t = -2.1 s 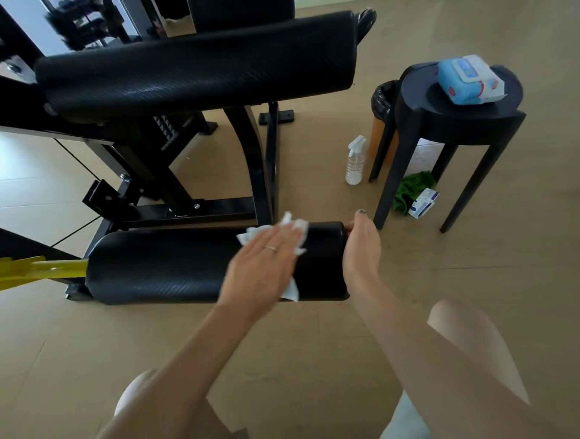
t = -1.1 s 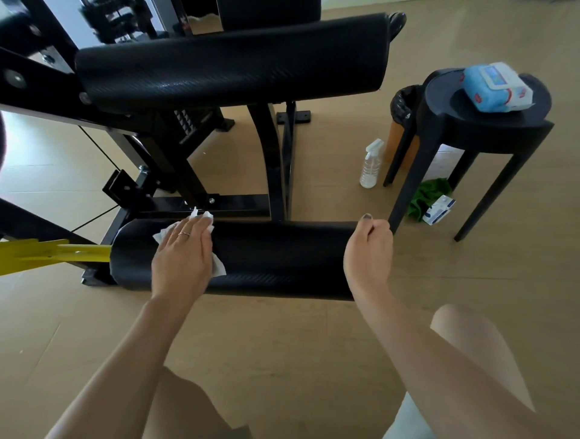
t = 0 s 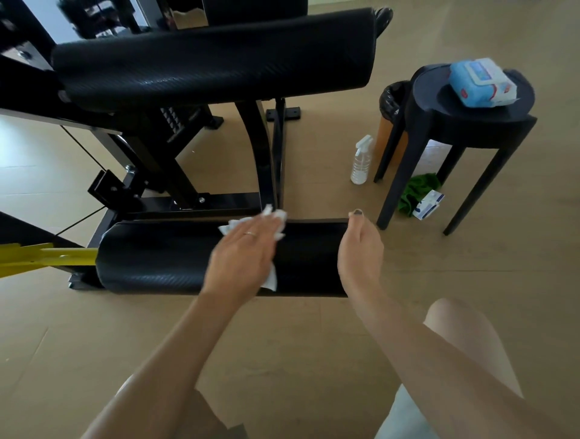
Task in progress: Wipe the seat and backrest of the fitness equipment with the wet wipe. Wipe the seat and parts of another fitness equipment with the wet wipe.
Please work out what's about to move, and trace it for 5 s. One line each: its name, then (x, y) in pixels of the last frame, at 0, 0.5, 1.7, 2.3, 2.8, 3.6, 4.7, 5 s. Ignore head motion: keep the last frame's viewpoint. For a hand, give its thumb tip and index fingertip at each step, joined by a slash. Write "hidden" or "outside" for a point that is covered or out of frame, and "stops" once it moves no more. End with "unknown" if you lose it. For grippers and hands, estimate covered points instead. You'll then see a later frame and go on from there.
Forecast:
white wet wipe: (256, 237) (168, 236) (252, 233) (232, 232) (133, 235) (218, 250) hidden hidden
black padded leg roller: (225, 257) (226, 259) (225, 257) (224, 259) (222, 258) (220, 237) hidden hidden
left hand: (267, 238)/(278, 213) (183, 241)/(187, 217) (268, 233)/(278, 214) (249, 234)/(254, 218) (134, 230)/(142, 221) (214, 220)/(217, 235) unknown
right hand: (363, 213)/(342, 230) (353, 224)/(346, 221) (362, 209)/(343, 222) (352, 210)/(344, 232) (347, 220)/(341, 220) (345, 190)/(355, 192) unknown

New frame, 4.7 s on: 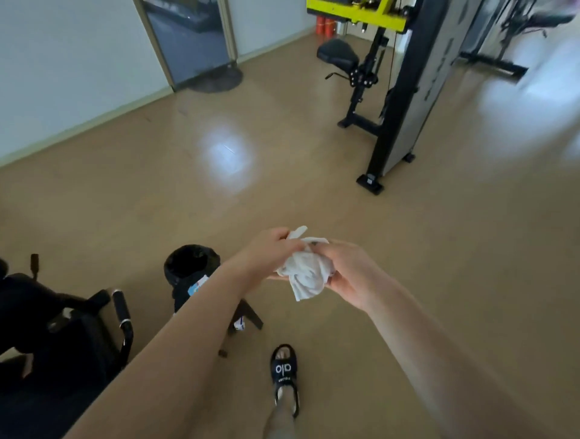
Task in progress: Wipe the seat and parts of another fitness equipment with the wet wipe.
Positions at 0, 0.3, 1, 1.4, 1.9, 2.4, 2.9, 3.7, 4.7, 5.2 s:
white wet wipe: (305, 269) (302, 178) (332, 59) (318, 28) outside outside outside outside outside outside
left hand: (307, 246)/(302, 250) (298, 164)/(296, 169) (325, 50)/(319, 52) (309, 12)/(306, 19) outside outside outside outside stops
right hand: (313, 248)/(300, 247) (311, 165)/(300, 166) (338, 55)/(333, 54) (328, 22)/(326, 22) outside outside outside outside outside outside

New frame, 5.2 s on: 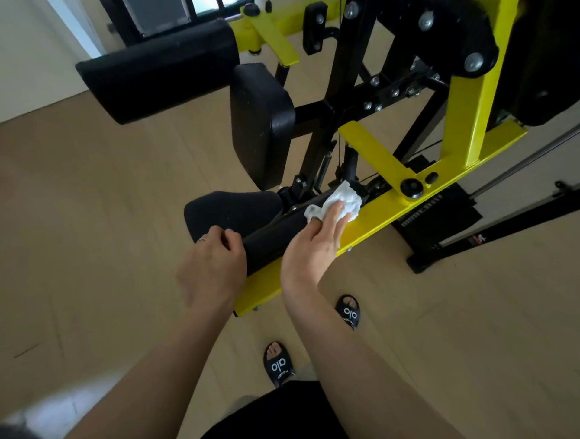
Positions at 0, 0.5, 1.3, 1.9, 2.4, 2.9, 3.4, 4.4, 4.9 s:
white wet wipe: (336, 204) (327, 222) (339, 233) (268, 278) (233, 293) (228, 261) (250, 258) (226, 256) (207, 274)
left hand: (227, 229)/(230, 248) (227, 230)/(228, 248) (226, 230)/(227, 249) (222, 228)/(225, 247) (212, 227)/(222, 235) (208, 246)/(218, 245) (236, 250)/(240, 242) (224, 253)/(240, 244) (199, 270)/(223, 247)
right hand: (323, 221)/(337, 197) (320, 234)/(334, 216) (328, 246)/(333, 234) (240, 305)/(254, 267) (241, 292)/(239, 298) (193, 282)/(209, 245) (282, 244)/(309, 226) (276, 242)/(302, 236) (279, 243)/(305, 238)

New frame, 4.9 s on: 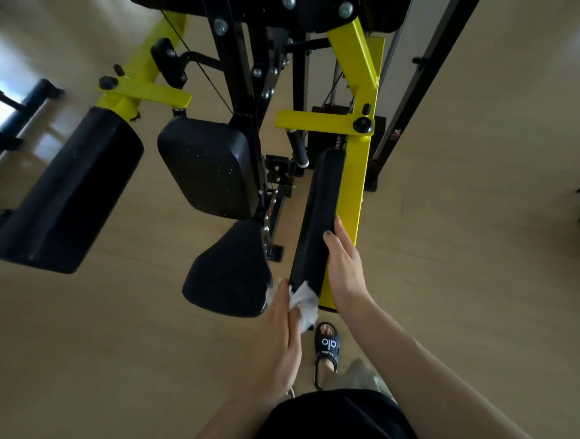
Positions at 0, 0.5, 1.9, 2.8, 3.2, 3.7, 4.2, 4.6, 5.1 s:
white wet wipe: (303, 303) (314, 258) (313, 166) (301, 192) (296, 190) (303, 185) (305, 186) (309, 181) (314, 166)
left hand: (296, 306)/(292, 275) (312, 257)/(307, 234) (311, 174)/(327, 170) (301, 192)/(312, 190) (299, 188)/(306, 185) (306, 187)/(306, 188) (306, 193)/(323, 189) (310, 190)/(322, 190) (315, 168)/(325, 178)
right hand: (329, 233)/(336, 215) (342, 210)/(325, 213) (344, 167)/(337, 166) (341, 168)/(335, 171) (340, 168)/(336, 173) (340, 168)/(336, 172) (341, 168)/(334, 172) (340, 168)/(332, 176) (339, 169)/(329, 184)

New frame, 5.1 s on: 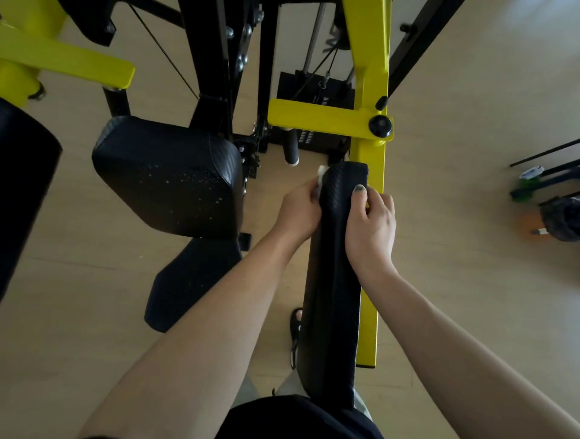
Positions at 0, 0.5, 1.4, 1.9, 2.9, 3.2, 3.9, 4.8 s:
white wet wipe: (321, 178) (319, 185) (339, 211) (325, 168) (306, 287) (307, 294) (287, 332) hidden
left hand: (324, 182)/(333, 193) (323, 191)/(334, 192) (334, 238)/(332, 204) (323, 188)/(334, 181) (300, 299)/(306, 285) (305, 305)/(311, 293) (270, 331)/(278, 311) (258, 362)/(272, 337)
right hand: (361, 191)/(348, 210) (361, 190)/(349, 210) (365, 192)/(349, 206) (363, 191)/(348, 204) (356, 193)/(363, 177) (315, 226)/(314, 212) (287, 372)/(284, 359) (292, 381)/(312, 379)

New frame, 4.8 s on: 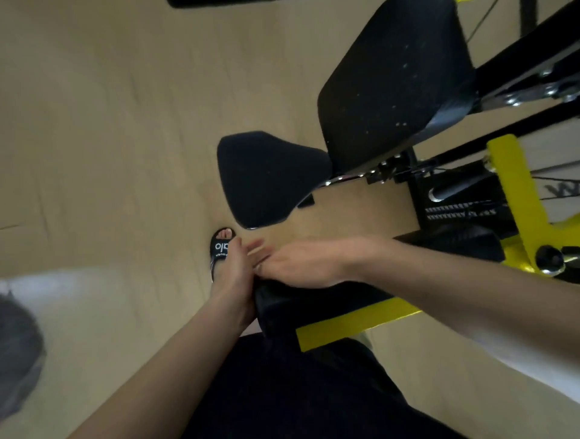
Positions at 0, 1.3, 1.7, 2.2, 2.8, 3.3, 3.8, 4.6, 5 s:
white wet wipe: hidden (316, 263) (448, 215) (451, 198) (454, 180) (466, 177) hidden hidden hidden
left hand: (246, 238)/(270, 243) (304, 253)/(307, 261) (355, 241)/(341, 251) (449, 212)/(455, 206) (449, 180)/(459, 166) (483, 188)/(487, 171) (463, 196)/(458, 187) (482, 146)/(490, 157) (454, 166)/(454, 177)
right hand: (259, 269)/(264, 289) (308, 257)/(319, 266) (470, 217)/(461, 232) (449, 192)/(424, 201) (550, 196)/(553, 184) (539, 185)/(533, 172) (534, 188)/(532, 175) (528, 186)/(531, 173) (527, 185)/(528, 172)

